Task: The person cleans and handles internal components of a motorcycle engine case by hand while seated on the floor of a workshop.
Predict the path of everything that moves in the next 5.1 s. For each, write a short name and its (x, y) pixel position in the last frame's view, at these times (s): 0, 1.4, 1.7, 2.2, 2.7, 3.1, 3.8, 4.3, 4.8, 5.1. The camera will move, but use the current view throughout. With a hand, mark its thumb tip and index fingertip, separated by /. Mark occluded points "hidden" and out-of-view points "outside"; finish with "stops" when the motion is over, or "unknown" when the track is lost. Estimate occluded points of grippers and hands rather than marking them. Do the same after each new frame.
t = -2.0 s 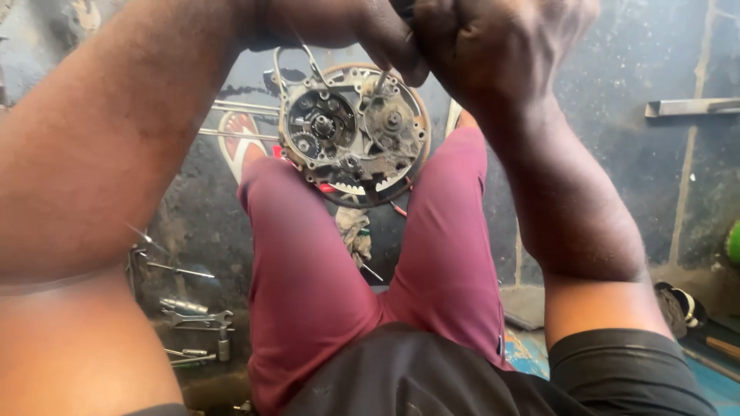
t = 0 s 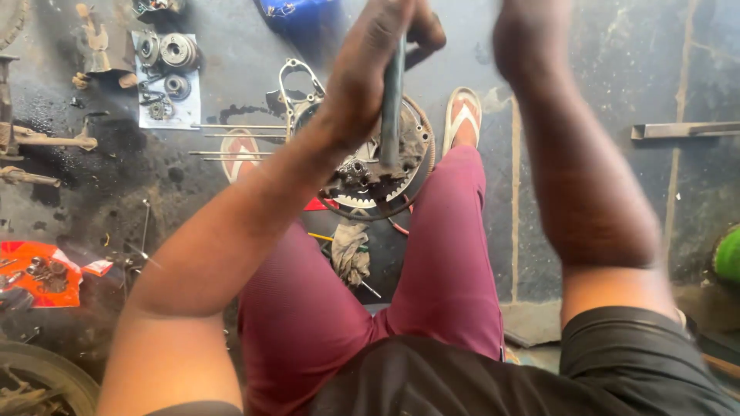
T-handle socket wrench: (393, 92) outside (439, 2) (443, 46) (435, 1) (446, 14) (437, 17) (436, 17) (436, 23) (451, 24)
left hand: (402, 6)/(426, 31) (435, 5)/outside (428, 35)/outside (432, 54)/(451, 42) (414, 40)/(432, 20) (432, 38)/(450, 8) (426, 34)/(443, 3) (426, 34)/(443, 9) (434, 43)/(450, 9) (436, 45)/(456, 10)
right hand: (441, 35)/(448, 12) outside outside (454, 14)/outside (463, 63)/(409, 51) (469, 64)/(414, 56) (480, 53)/(425, 49) (490, 55)/(433, 55) (497, 50)/(439, 53) (494, 45)/(436, 49)

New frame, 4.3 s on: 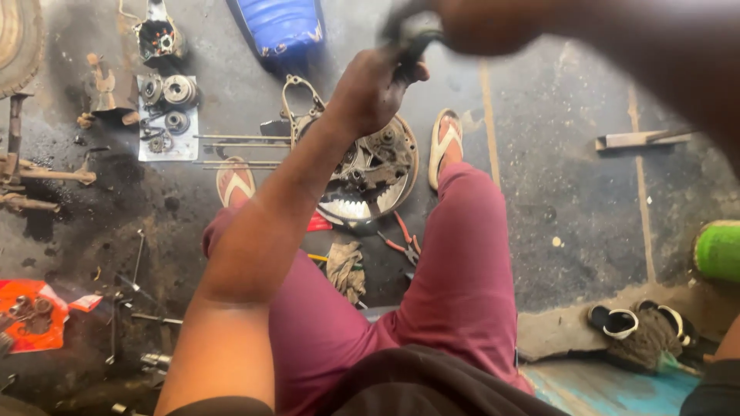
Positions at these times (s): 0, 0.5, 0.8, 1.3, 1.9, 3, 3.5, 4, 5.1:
T-handle socket wrench: (413, 49) (414, 53) (426, 53) (404, 53) (341, 63) (179, 156) (171, 168) hidden hidden
left hand: (405, 64)/(418, 43) (412, 71)/(423, 42) (415, 72)/(429, 43) (403, 77)/(409, 48) (361, 52)/(361, 48) (168, 148)/(158, 146) (134, 160)/(136, 157) (113, 186)/(105, 181) (249, 221)/(234, 221)
right hand: (460, 74)/(413, 78) (465, 70)/(417, 77) (462, 66)/(415, 74) (488, 195)/(452, 206) (396, 116)/(392, 101) (377, 144)/(376, 136) (355, 160)/(347, 151) (346, 196)/(335, 190) (280, 244)/(282, 231)

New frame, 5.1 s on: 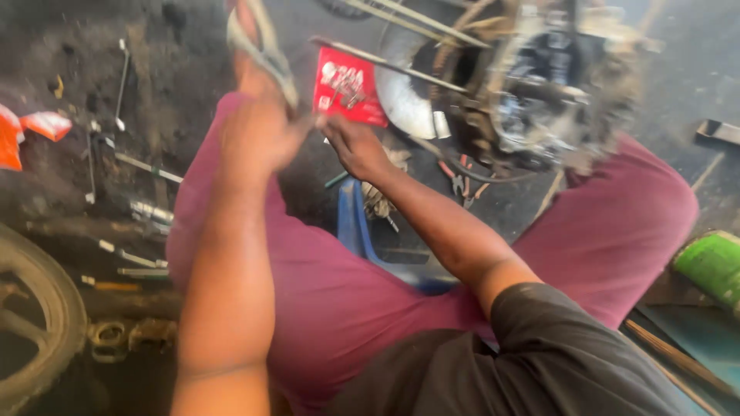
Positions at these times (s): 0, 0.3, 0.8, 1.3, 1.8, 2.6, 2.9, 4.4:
T-handle socket wrench: hidden (357, 187) (390, 175) stops
crankcase half with two long studs: (555, 87) (555, 87) (523, 89) (518, 62) (522, 59) (525, 66) (530, 60) (592, 89)
left hand: (315, 116)/(289, 104) (356, 160)/(334, 158) (469, 34)/(434, 31) (454, 28)/(432, 5) (476, 25)/outside (548, 66)/(462, 5) (556, 58)/outside (492, 26)/outside
right hand: (329, 138)/(330, 117) (372, 198)/(375, 191) (586, 109)/(565, 102) (624, 62)/(585, 30) (599, 68)/(592, 34) (590, 71)/(602, 30) (588, 71)/(604, 32) outside

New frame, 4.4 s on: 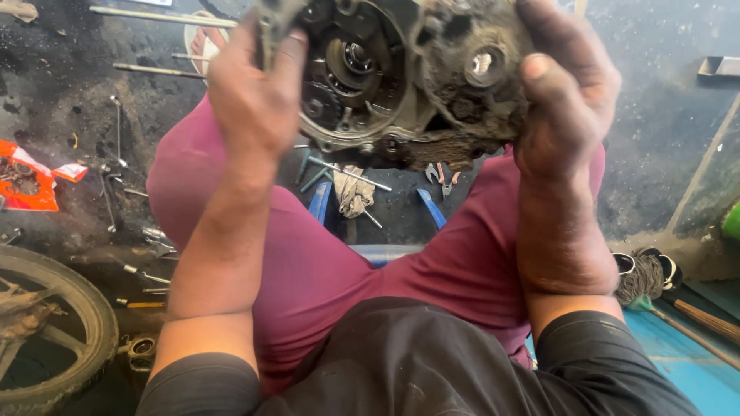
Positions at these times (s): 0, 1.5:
crankcase half with two long studs: (399, 69) (73, 134)
left hand: (293, 33)/(280, 6) outside/(5, 165)
right hand: (533, 66)/outside (508, 4)/outside

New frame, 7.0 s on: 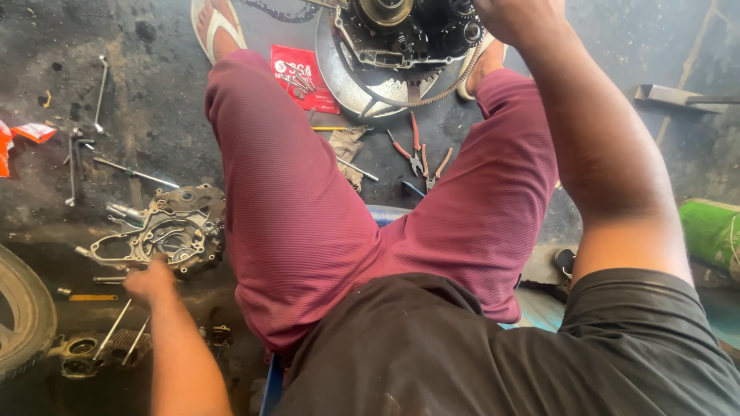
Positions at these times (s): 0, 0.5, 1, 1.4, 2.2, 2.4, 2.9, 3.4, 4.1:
left hand: (164, 255)/(149, 266) (170, 256)/(153, 263) (171, 256)/(155, 264) (172, 257)/(148, 269) (172, 259)/(160, 267) (173, 258)/(153, 268) (173, 261)/(160, 270) (174, 261)/(157, 269) (179, 259)/(160, 263)

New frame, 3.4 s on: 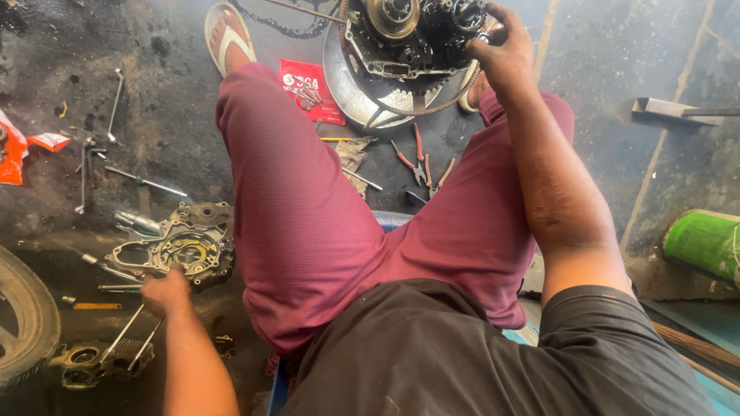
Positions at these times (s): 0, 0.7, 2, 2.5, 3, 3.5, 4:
crankcase half with two long studs: (188, 245) (189, 243) (187, 247) (183, 248) (181, 253) (168, 246) (175, 240)
left hand: (179, 267)/(161, 275) (184, 265)/(165, 269) (182, 268)/(159, 277) (177, 270)/(165, 275) (174, 275)/(160, 280) (162, 267)/(148, 277) (167, 258)/(150, 269)
right hand: (471, 46)/(488, 7) (462, 44)/(496, 6) (461, 58)/(477, 37) (467, 59)/(473, 32) (513, 40)/(518, 20) (521, 41)/(531, 31) (518, 43)/(523, 29)

